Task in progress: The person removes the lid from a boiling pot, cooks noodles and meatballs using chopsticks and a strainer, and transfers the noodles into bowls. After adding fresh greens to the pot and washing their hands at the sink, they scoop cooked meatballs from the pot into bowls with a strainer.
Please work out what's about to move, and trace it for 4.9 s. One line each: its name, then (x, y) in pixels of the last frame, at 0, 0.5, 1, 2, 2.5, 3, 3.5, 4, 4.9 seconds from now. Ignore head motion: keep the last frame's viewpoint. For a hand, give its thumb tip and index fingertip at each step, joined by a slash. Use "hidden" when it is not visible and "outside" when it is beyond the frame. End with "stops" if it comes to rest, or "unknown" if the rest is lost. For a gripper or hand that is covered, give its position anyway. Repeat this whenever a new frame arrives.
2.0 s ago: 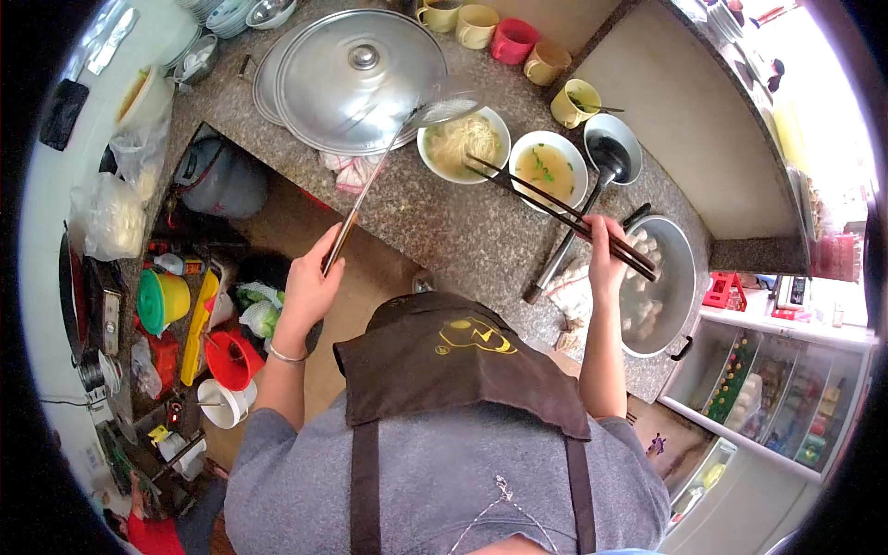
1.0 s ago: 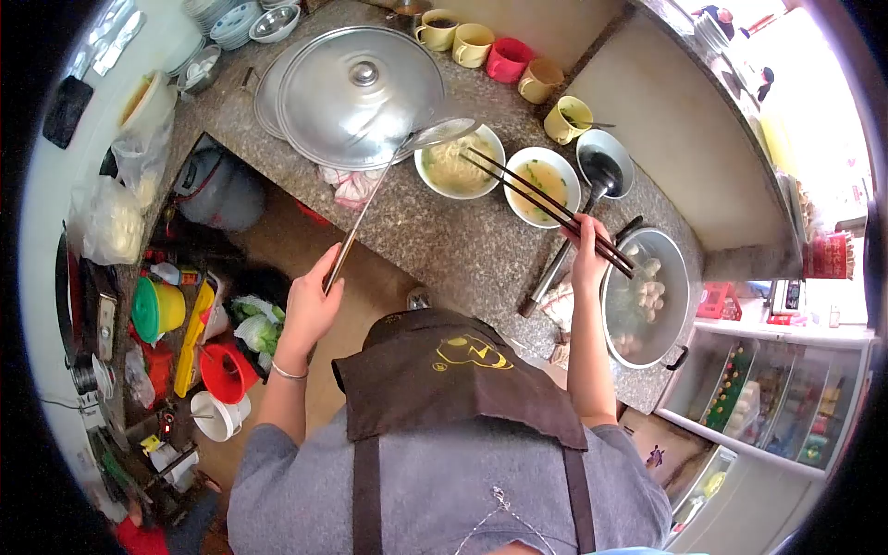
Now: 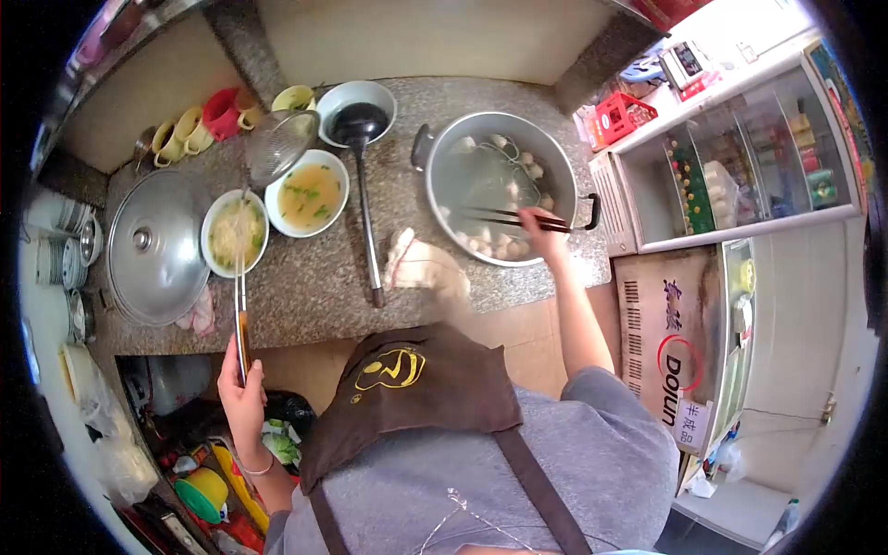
wire strainer with orange handle: (241, 229) (429, 173) (440, 179) (447, 207) (523, 192) (541, 224) (526, 261) (497, 214) (534, 174)
pair of long dark chopsticks: (516, 219) (571, 208) (558, 214) (550, 171) (577, 224) (612, 226) (580, 189) (565, 206) (583, 203)
small clump of noodles: hidden hidden hidden hidden hidden hidden (547, 217) (512, 167) (550, 147)
left hand: (257, 363)/(238, 332) (388, 298)/(374, 267) (404, 302)/(387, 273) (416, 333)/(397, 307) (490, 250)/(480, 230) (500, 257)/(500, 261) (467, 301)/(471, 302) (441, 275)/(444, 274) (499, 227)/(497, 224)
right hand: (524, 214)/(524, 215) (572, 203)/(572, 202) (560, 216)/(558, 214) (556, 167)/(554, 164) (584, 215)/(581, 217) (622, 226)/(618, 225) (587, 188)/(585, 184) (568, 204)/(566, 203) (588, 198)/(585, 196)

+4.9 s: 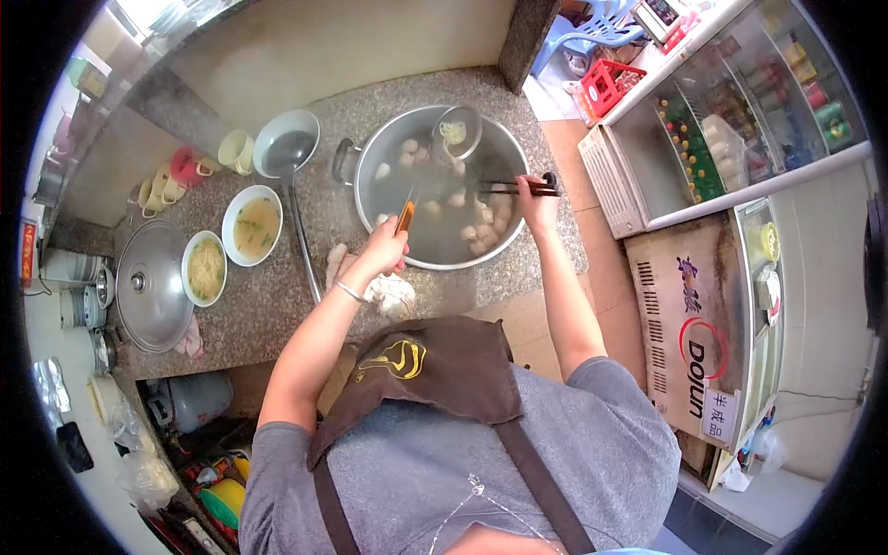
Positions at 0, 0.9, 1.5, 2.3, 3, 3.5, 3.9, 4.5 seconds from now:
wire strainer with orange handle: (425, 169) (414, 191) (409, 211) (212, 298) (197, 293) (285, 194) (307, 215) (307, 215)
pair of long dark chopsticks: (516, 187) (495, 172) (543, 181) (473, 150) (488, 147) (548, 190) (342, 244) (345, 236)
small clump of noodles: (452, 133) (432, 157) (441, 172) (186, 246) hidden hidden hidden hidden
left hand: (404, 233)/(407, 229) (389, 247)/(385, 235) (381, 269)/(387, 267) (246, 395)/(231, 374) (245, 388)/(218, 374) (302, 265)/(277, 250) (306, 354)/(286, 343) (367, 478)/(366, 478)
right hand: (520, 180)/(519, 178) (496, 166)/(498, 163) (551, 173)/(548, 173) (547, 150)/(535, 145) (562, 158)/(550, 154) (618, 211)/(602, 205) (373, 283)/(363, 276) (320, 394)/(307, 388)

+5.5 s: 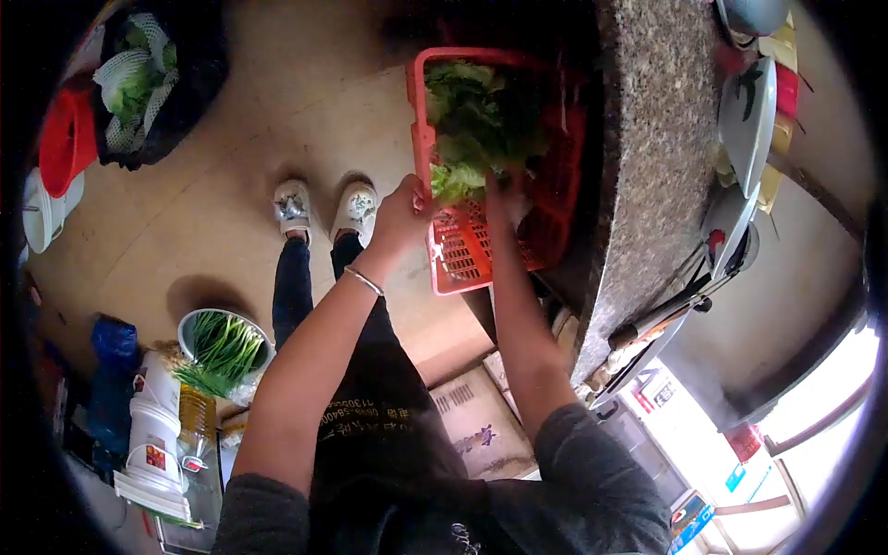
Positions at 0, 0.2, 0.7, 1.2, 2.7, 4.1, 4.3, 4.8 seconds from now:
red plastic basket of greens: (493, 169) (497, 166) (502, 165) (501, 179) hidden hidden hidden (494, 115)
large handful of lettuce leaves: hidden hidden (499, 192) (511, 243) (663, 374) (641, 353) (641, 353) hidden
left hand: (440, 200)/(424, 194) (450, 200)/(437, 191) (452, 204)/(438, 193) (447, 204)/(433, 193) (692, 429)/(701, 414) (693, 432)/(702, 415) (619, 446)/(617, 419) (277, 311)/(280, 298)
right hand: (478, 179)/(496, 163) (475, 172)/(502, 156) (457, 176)/(485, 153) (525, 268)/(504, 255) (683, 426)/(681, 411) (670, 428)/(677, 420) (643, 445)/(640, 430) (501, 178)/(523, 170)

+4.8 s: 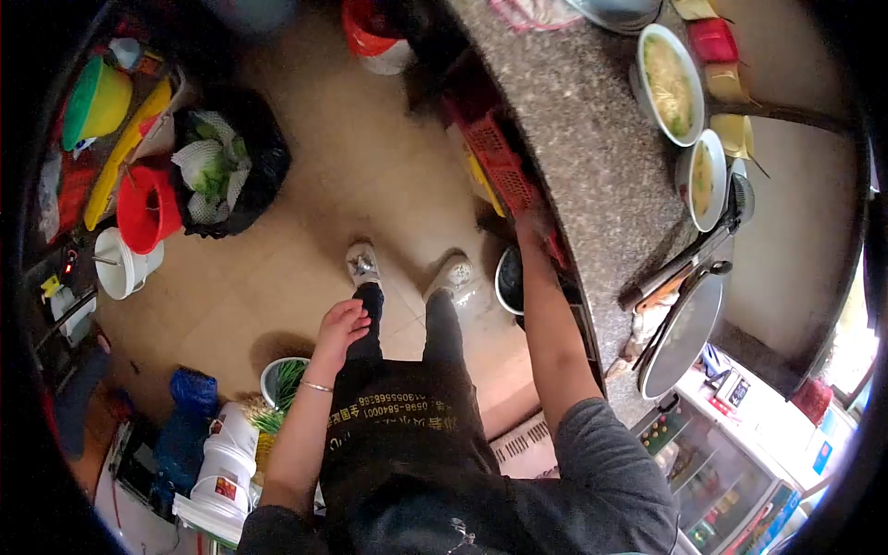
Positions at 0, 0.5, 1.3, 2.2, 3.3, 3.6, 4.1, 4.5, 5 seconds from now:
red plastic basket of greens: (499, 160) (499, 207) (490, 212) (493, 212) (493, 211) (495, 211) (503, 209) (510, 207) hidden
small handful of lettuce leaves: hidden hidden hidden hidden hidden hidden (556, 251) (553, 257) (657, 390)
left hand: (359, 306)/(362, 301) (451, 230)/(445, 225) (447, 238)/(444, 228) (458, 236)/(452, 225) (471, 237)/(463, 227) (474, 233)/(466, 226) (474, 237)/(466, 226) (485, 233)/(477, 222) (490, 228)/(480, 220)
right hand: (516, 205)/(532, 196) (457, 241)/(457, 232) (505, 218)/(506, 216) (498, 248)/(501, 236) (551, 241)/(548, 231) (501, 236)/(510, 224) (540, 245)/(544, 233) (539, 243)/(545, 231) (673, 381)/(676, 372)

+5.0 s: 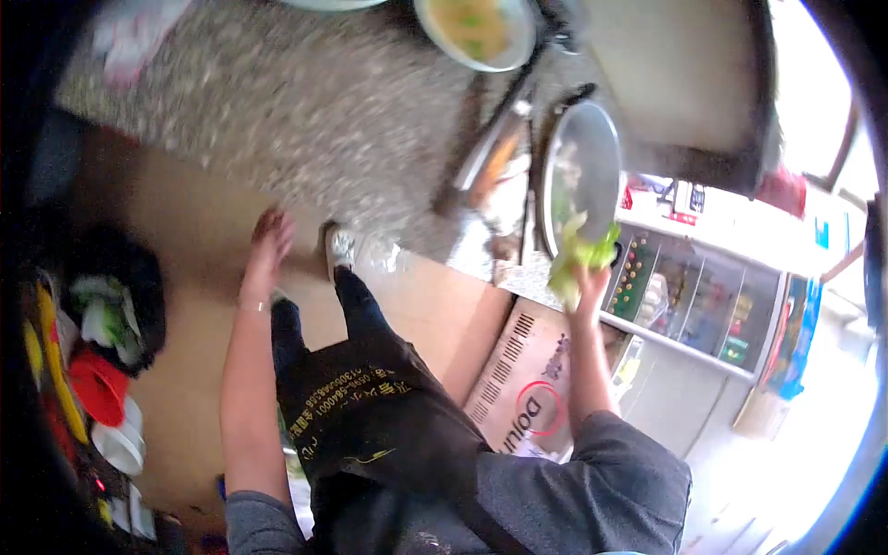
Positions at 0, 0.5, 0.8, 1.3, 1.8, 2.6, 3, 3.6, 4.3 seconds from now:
wire strainer with orange handle: (524, 100) (524, 100) (533, 69) (605, 232) (590, 265) (602, 217) (626, 220) (552, 72) hidden
large handful of lettuce leaves: (562, 201) (562, 201) (562, 201) (549, 192) (549, 173) stops
small handful of lettuce leaves: (583, 255) (557, 187) (557, 187) (553, 195) hidden hidden hidden hidden hidden
left hand: (274, 222)/(273, 215) (266, 406)/(270, 407) (286, 383)/(279, 374) (289, 364)/(286, 360) (330, 307)/(327, 302) unknown
right hand: (569, 259)/(573, 243) (521, 147)/(556, 131) (529, 143)/(572, 126) (605, 285)/(614, 271) (601, 330)/(599, 312) (601, 244)/(612, 239) (600, 245)/(622, 246) (552, 149)/(591, 137) (576, 302)/(587, 286)

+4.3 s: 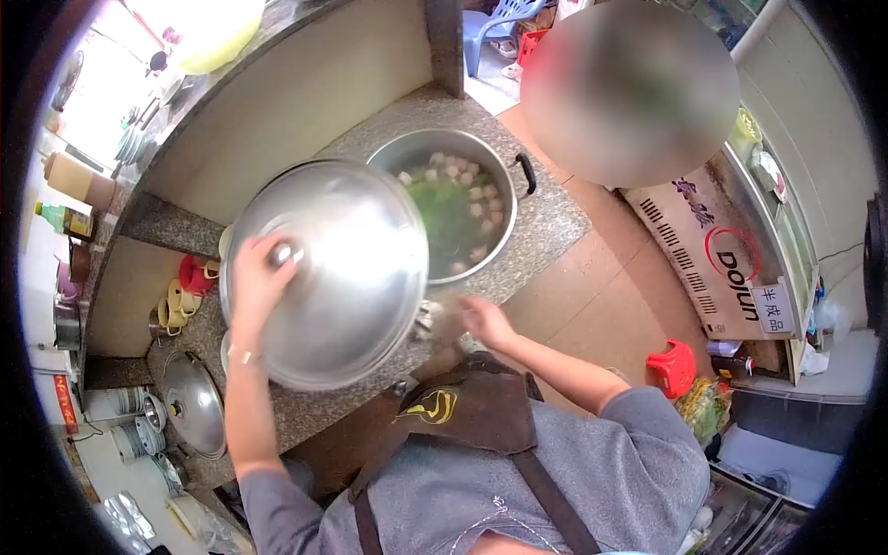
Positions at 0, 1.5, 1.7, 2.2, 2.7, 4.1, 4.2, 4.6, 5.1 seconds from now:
left hand: (290, 266)/(286, 243) outside unknown
right hand: (464, 317)/(460, 297) (491, 502)/(492, 492) (501, 534)/(497, 525) outside outside unknown

